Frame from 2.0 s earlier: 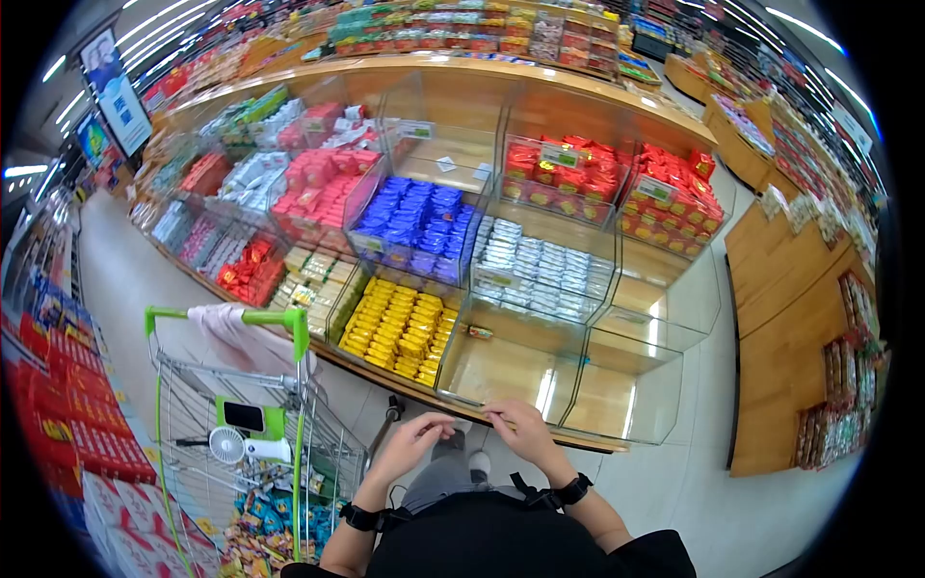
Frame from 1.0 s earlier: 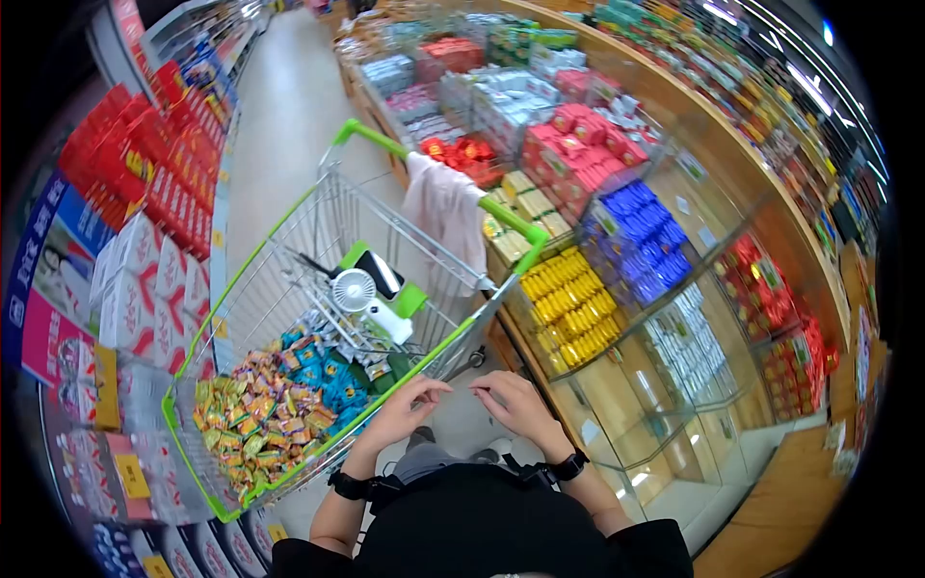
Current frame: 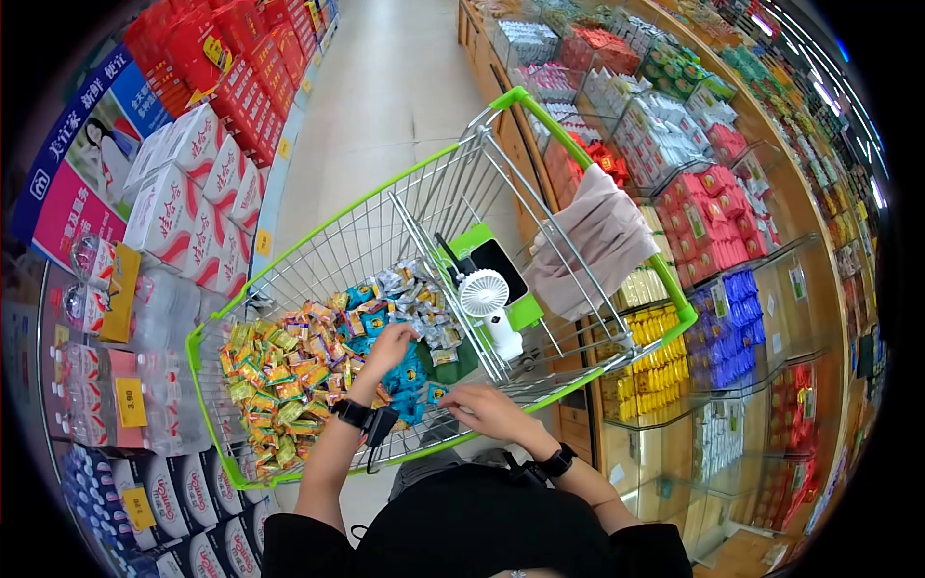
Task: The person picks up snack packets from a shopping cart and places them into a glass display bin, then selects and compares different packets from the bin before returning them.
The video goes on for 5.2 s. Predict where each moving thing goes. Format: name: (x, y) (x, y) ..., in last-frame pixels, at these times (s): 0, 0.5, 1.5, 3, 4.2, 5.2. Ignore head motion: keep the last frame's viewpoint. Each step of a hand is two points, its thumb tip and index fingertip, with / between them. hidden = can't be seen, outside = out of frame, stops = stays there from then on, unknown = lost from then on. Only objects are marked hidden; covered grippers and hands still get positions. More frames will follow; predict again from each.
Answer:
silver and yellow snack packet: hidden hidden hidden hidden (414, 294) (372, 297)
left hand: (409, 328)/(415, 332) (406, 328)/(404, 321) (404, 325)/(396, 315) (382, 335)/(398, 338) (409, 291)/(414, 296) (355, 298)/(365, 298)
right hand: (453, 410)/(446, 402) (436, 392)/(430, 384) (435, 384)/(431, 376) (428, 376)/(422, 358) (432, 378)/(436, 368) (424, 387)/(441, 364)

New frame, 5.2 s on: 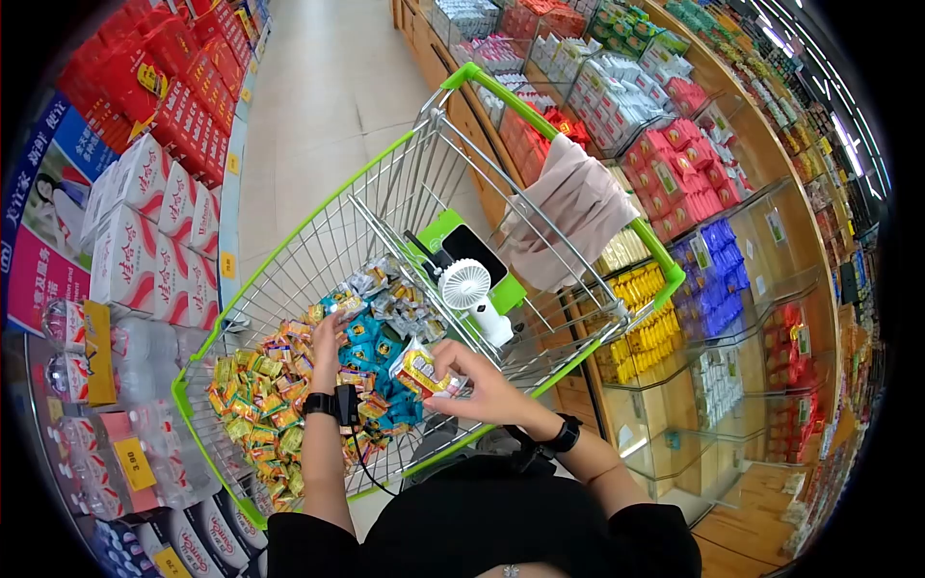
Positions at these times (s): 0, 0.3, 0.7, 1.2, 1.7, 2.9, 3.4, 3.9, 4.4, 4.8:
silver and yellow snack packet: (425, 373) (469, 377) (543, 389) (593, 399) (593, 400) (631, 436) (670, 439) (701, 447) (715, 467) (719, 478)
silver and yellow snack packet: (348, 306) (340, 311) (353, 323) (420, 350) (502, 395) (636, 414) (679, 424) (709, 434) (722, 457) (726, 469)
left hand: (331, 311)/(342, 308) (321, 320)/(332, 315) (339, 325)/(333, 332) (414, 359)/(397, 336) (497, 405)/(484, 360) (619, 445)/(640, 428) (657, 449)/(675, 434) (688, 452)/(710, 417) (707, 470)/(726, 443) (711, 482)/(731, 456)
right hand: (428, 402)/(440, 376) (480, 407)/(478, 371) (544, 415)/(552, 376) (590, 426)/(605, 389) (592, 424)/(604, 389) (623, 454)/(642, 402) (661, 450)/(684, 409) (695, 458)/(717, 426) (709, 476)/(728, 451) (714, 484)/(733, 464)

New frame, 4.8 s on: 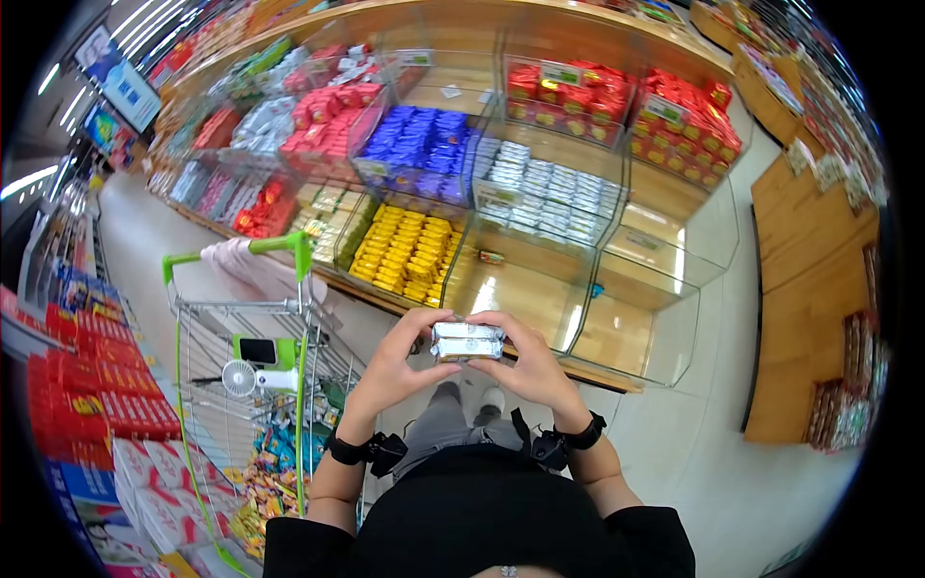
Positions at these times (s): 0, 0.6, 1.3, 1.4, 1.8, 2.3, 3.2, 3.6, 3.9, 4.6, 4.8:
silver and yellow snack packet: (467, 350) (517, 289) (510, 174) (513, 158) (528, 131) (527, 179) hidden hidden hidden hidden hidden
silver and yellow snack packet: (467, 332) (521, 273) (513, 161) (515, 146) (530, 122) (529, 172) hidden hidden hidden hidden hidden
left hand: (457, 365)/(448, 316) (504, 295)/(507, 257) (500, 182)/(504, 151) (504, 166)/(509, 135) (519, 136)/(526, 117) (517, 182)/(519, 173) (511, 190)/(508, 190) (514, 204)/(510, 206) (505, 199)/(501, 206) (507, 193)/(503, 199) (506, 193)/(503, 195)
right hand: (473, 360)/(474, 316) (523, 305)/(539, 263) (523, 185)/(535, 155) (527, 169)/(538, 138) (539, 135)/(546, 118) (530, 185)/(533, 167) (516, 208)/(518, 204) (513, 206)/(513, 191) (521, 198)/(515, 192) (535, 183)/(533, 178) (546, 186)/(545, 182)

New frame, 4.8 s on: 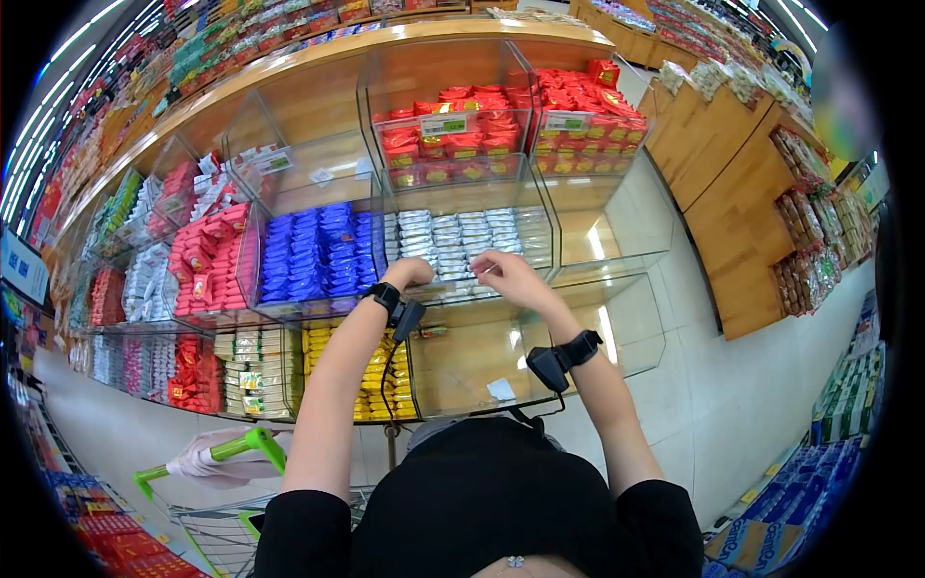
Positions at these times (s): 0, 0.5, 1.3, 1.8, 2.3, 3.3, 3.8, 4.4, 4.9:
left hand: (427, 276)/(423, 276) (419, 256)/(425, 239) (440, 437)/(447, 427) (427, 512)/(428, 501) (387, 558)/(386, 547) outside (309, 575)/(309, 568) (336, 525)/(331, 521) (344, 522)/(343, 521)
right hand: (480, 273)/(475, 266) (519, 321)/(514, 304) (496, 438)/(488, 432) (470, 487)/(457, 482) (409, 543)/(395, 540) outside outside outside outside

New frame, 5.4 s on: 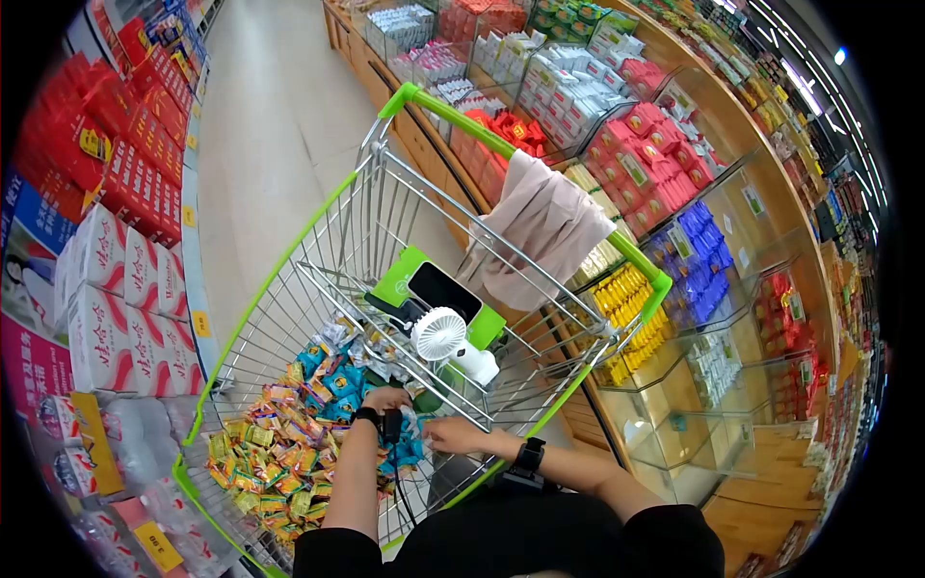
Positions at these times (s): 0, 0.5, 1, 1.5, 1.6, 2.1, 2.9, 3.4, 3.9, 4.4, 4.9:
silver and yellow snack packet: hidden (401, 418) (392, 446) (527, 463) (562, 453) (698, 423) (723, 449) (728, 454) (747, 424) (767, 365) (744, 351)
left hand: (405, 396)/(408, 400) (396, 400)/(403, 419) (371, 434)/(393, 449) (498, 474)/(506, 453) (531, 475)/(538, 451) (624, 480)/(627, 467) (707, 474)/(716, 450) (731, 448)/(733, 446) (741, 420)/(749, 409) (758, 359)/(766, 350) (742, 343)/(745, 338)
right hand: (431, 442)/(423, 434) (425, 452)/(417, 444) (439, 491)/(408, 466) (557, 486)/(541, 476) (584, 474)/(577, 458) (695, 433)/(715, 399) (719, 459)/(736, 424) (727, 457)/(733, 444) (747, 436)/(754, 427) (768, 376)/(774, 370) (746, 360)/(751, 353)

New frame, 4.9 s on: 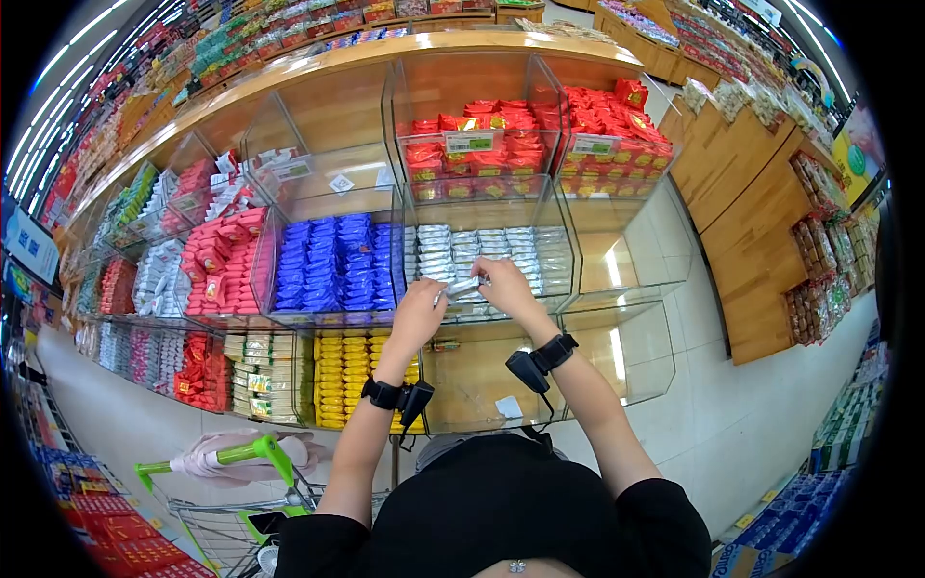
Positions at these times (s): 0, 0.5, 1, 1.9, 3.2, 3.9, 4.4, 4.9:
left hand: (441, 295)/(443, 281) (444, 291)/(447, 280) (447, 291)/(450, 281) (456, 294)/(450, 303) (398, 281)/(401, 263) (383, 282)/(390, 270) stops
right hand: (483, 281)/(478, 269) (475, 289)/(470, 289) (477, 300)/(472, 294) (467, 303)/(474, 303) (432, 302)/(436, 308) (449, 250)/(455, 274) (453, 226)/(455, 259) (438, 222)/(440, 228)

